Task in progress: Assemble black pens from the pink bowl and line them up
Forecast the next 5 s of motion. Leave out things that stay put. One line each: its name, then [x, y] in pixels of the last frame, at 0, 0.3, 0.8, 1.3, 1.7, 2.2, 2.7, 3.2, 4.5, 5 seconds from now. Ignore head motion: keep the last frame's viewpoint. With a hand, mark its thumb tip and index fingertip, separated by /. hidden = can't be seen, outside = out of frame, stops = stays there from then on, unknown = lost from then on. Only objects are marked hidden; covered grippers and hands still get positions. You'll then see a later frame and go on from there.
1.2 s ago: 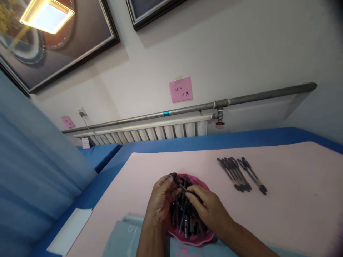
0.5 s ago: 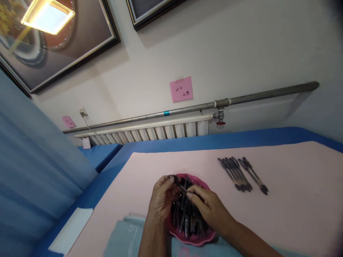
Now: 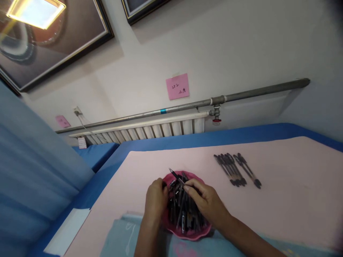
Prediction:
black pen with clear barrel: [183, 183] [182, 184] [180, 188] [176, 188] [181, 184] [259, 164] [252, 170] stops
black pen cap: hidden hidden [161, 176] [161, 175] [169, 175] [251, 156] [245, 159] stops
left hand: [168, 185]/[169, 186] [170, 192]/[174, 195] [162, 173]/[161, 174] [159, 171]/[157, 171] [170, 173]/[168, 174] [169, 174]/[168, 174] [172, 183]/[172, 187] [181, 192]/[180, 193] [169, 181]/[169, 184] [169, 182]/[170, 185]
right hand: [186, 185]/[184, 191] [186, 186]/[183, 191] [183, 189]/[181, 195] [182, 191]/[181, 197] [187, 187]/[186, 192] [261, 164]/[263, 171] [248, 165]/[245, 165] [210, 184]/[207, 185] [182, 190]/[187, 191] [179, 193]/[185, 195]

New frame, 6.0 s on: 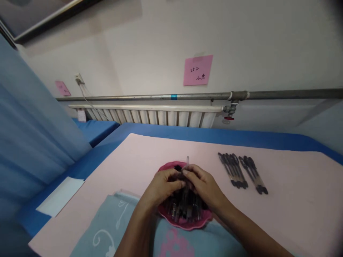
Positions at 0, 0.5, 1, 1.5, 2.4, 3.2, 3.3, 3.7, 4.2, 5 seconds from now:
clear pen barrel: [187, 172] [195, 169] [194, 169] [178, 179] [185, 177] [189, 179] [189, 180] [188, 179] [191, 178] [196, 170]
thin black ink refill: hidden hidden hidden [157, 157] [179, 164] [188, 172] [188, 173] [186, 172] [193, 171] [211, 169]
left hand: [183, 183]/[186, 182] [178, 192]/[180, 190] [175, 181]/[175, 184] [161, 157]/[157, 159] [166, 161]/[167, 163] [158, 179]/[164, 176] [158, 180]/[165, 176] [163, 183]/[167, 181] [173, 172]/[173, 172] [178, 171]/[176, 169]
right hand: [185, 170]/[182, 173] [191, 166]/[193, 171] [191, 167]/[190, 172] [179, 186]/[179, 192] [182, 179]/[181, 183] [184, 176]/[185, 182] [184, 176]/[185, 182] [184, 177]/[184, 182] [188, 173]/[188, 178] [198, 167]/[196, 166]

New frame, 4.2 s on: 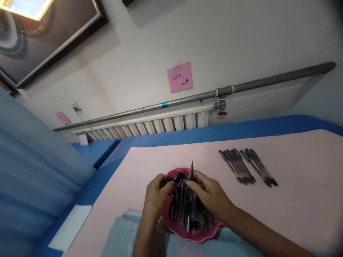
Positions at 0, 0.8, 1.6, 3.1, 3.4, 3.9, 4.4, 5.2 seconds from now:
clear pen barrel: [191, 185] [194, 175] [193, 175] [195, 173] [194, 174] [193, 175] [198, 178] [198, 177]
thin black ink refill: [192, 177] [206, 172] [202, 171] stops
left hand: [173, 181]/[174, 181] [177, 180]/[176, 178] [179, 181]/[176, 181] [180, 178]/[182, 182] [181, 180]/[181, 187] [181, 180]/[181, 188] [168, 179]/[170, 180] [169, 189]/[174, 188]
right hand: [187, 180]/[189, 185] [194, 173]/[192, 173] [193, 172]/[193, 172] [193, 169]/[194, 173] [192, 168]/[196, 175] [193, 168]/[195, 176] [195, 173]/[196, 179] [194, 174]/[195, 180]

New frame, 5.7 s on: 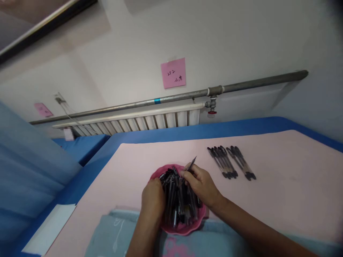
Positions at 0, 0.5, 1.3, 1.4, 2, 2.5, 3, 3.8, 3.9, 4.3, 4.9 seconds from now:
clear pen barrel: [186, 172] [186, 172] [184, 172] [184, 172] [183, 173] [180, 181] [173, 189] [183, 194] [182, 193] [174, 185] [169, 189]
thin black ink refill: [189, 168] [189, 168] [187, 167] [187, 168] [185, 168] [179, 176] [169, 185] hidden hidden hidden hidden
black pen grip with metal tip: hidden hidden hidden hidden hidden [155, 177] [160, 175] [170, 176] [167, 175] [160, 172] [143, 178]
left hand: [158, 186]/[164, 186] [153, 171]/[149, 168] [160, 191]/[165, 192] [160, 192]/[166, 194] [160, 193]/[165, 197] [156, 169]/[154, 174] [159, 168]/[156, 173] [171, 174]/[170, 179] [168, 172]/[166, 178] [163, 169]/[158, 177] [131, 163]/[141, 163]
right hand: [182, 170]/[184, 175] [182, 170]/[183, 175] [181, 171]/[182, 176] [181, 171]/[182, 176] [180, 172]/[181, 177] [173, 180]/[174, 185] [167, 192]/[172, 199] [169, 187]/[170, 189] unknown

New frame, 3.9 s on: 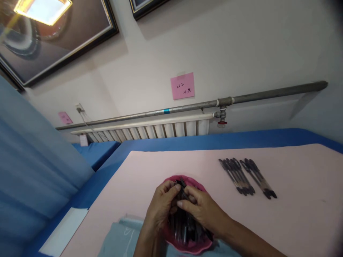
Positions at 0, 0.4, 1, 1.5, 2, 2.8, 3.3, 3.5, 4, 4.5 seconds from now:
clear pen barrel: [195, 207] [186, 197] [181, 201] [178, 201] [180, 196] [183, 195] [182, 192] [183, 194] stops
black pen grip with metal tip: [179, 186] [171, 183] [154, 188] [158, 190] [165, 186] [170, 183] [171, 181] [171, 183] stops
left hand: [180, 183]/[177, 189] [175, 180]/[169, 188] [143, 171]/[153, 172] [143, 171]/[155, 171] [150, 171]/[161, 171] [167, 176]/[169, 185] [165, 175]/[170, 178] [169, 177]/[168, 182] [167, 176]/[169, 179] [168, 178]/[168, 182]

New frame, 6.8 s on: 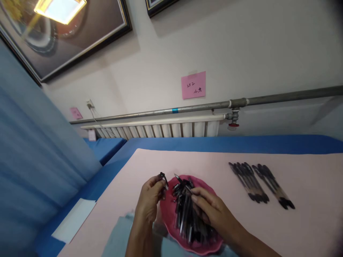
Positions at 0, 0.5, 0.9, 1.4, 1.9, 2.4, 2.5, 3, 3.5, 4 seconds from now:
clear pen barrel: [192, 193] [186, 196] [204, 182] [297, 183] [280, 187] stops
black pen grip with metal tip: [180, 180] [175, 186] hidden hidden hidden hidden hidden hidden hidden hidden
black pen cap: [164, 179] [168, 179] [190, 168] [281, 170] [273, 172] stops
clear pen barrel: hidden hidden hidden hidden hidden hidden hidden [183, 199] [175, 192] [175, 194]
left hand: [167, 181]/[166, 179] [172, 179]/[169, 179] [174, 178]/[173, 178] [175, 181]/[175, 181] [167, 179]/[168, 181] [179, 198]/[182, 194] [179, 201]/[182, 196] [184, 195]/[185, 194] [176, 183]/[174, 186] [177, 183]/[175, 187]
right hand: [191, 194]/[189, 199] [188, 200]/[187, 206] [209, 185]/[204, 188] [301, 183]/[294, 189] [268, 182]/[260, 180] [211, 197]/[206, 198] [210, 196]/[205, 197] [211, 197]/[203, 197] [212, 196]/[205, 197] [195, 209]/[196, 205]

